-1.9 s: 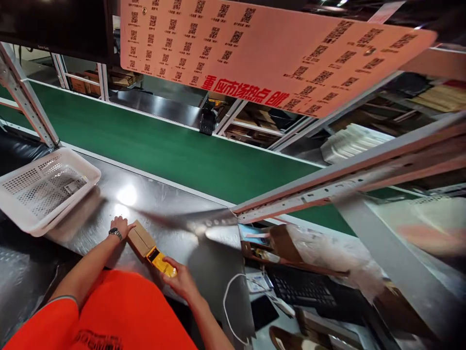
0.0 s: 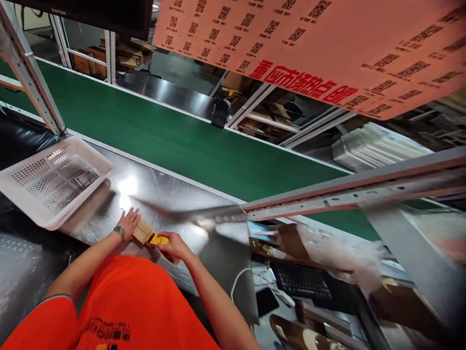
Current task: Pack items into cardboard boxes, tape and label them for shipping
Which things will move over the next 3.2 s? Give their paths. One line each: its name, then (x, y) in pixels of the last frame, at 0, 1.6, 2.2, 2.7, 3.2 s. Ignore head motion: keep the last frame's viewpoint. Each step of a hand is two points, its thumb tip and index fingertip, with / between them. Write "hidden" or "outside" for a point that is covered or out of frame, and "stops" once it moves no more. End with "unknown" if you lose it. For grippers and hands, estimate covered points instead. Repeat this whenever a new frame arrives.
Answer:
yellow tape dispenser: (158, 241) (197, 235) stops
small taped cardboard box: (142, 230) (152, 229) (159, 223) (159, 227) (159, 227)
white shipping label: hidden hidden hidden (186, 268) (228, 348)
right hand: (162, 250)/(158, 243) (147, 241)/(158, 224) (148, 231)/(164, 219) (187, 272)/(181, 276) outside

